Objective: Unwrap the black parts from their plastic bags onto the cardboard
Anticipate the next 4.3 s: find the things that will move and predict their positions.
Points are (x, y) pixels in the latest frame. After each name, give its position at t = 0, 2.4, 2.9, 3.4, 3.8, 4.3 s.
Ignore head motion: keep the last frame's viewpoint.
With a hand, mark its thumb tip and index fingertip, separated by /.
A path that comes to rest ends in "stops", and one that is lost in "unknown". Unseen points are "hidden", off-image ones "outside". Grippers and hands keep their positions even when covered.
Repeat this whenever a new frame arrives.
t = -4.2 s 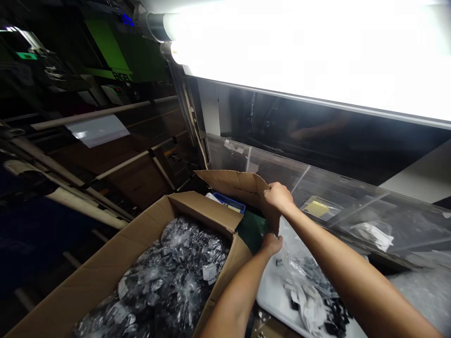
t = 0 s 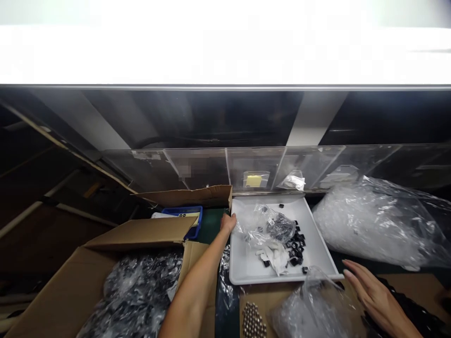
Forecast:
bunch of empty clear plastic bags: (314, 308) (219, 219) (215, 222) (211, 220) (212, 221) (218, 220)
left hand: (235, 213)/(228, 212) (218, 245)/(211, 227) (206, 260)/(210, 231) (223, 230)/(210, 217) (227, 230)/(225, 220) (235, 221)/(227, 214)
right hand: (348, 276)/(343, 263) (235, 219)/(231, 215) (215, 242)/(213, 236) (223, 240)/(226, 231) outside outside

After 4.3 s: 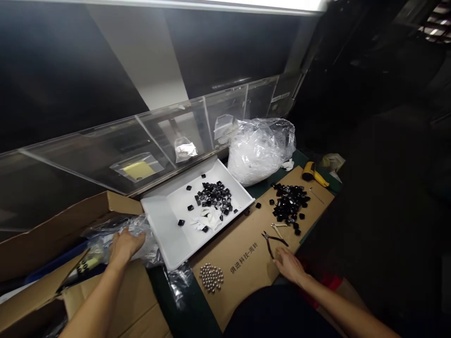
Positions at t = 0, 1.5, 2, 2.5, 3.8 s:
black part in small plastic bag: (247, 212) (247, 215) (277, 274) (273, 277) (272, 269)
left hand: (141, 229)/(129, 229) (253, 214)/(250, 212) (290, 275)/(283, 276) (277, 279)/(275, 282) (273, 284)/(274, 280)
right hand: (277, 260)/(275, 248) (329, 263)/(323, 260) unknown

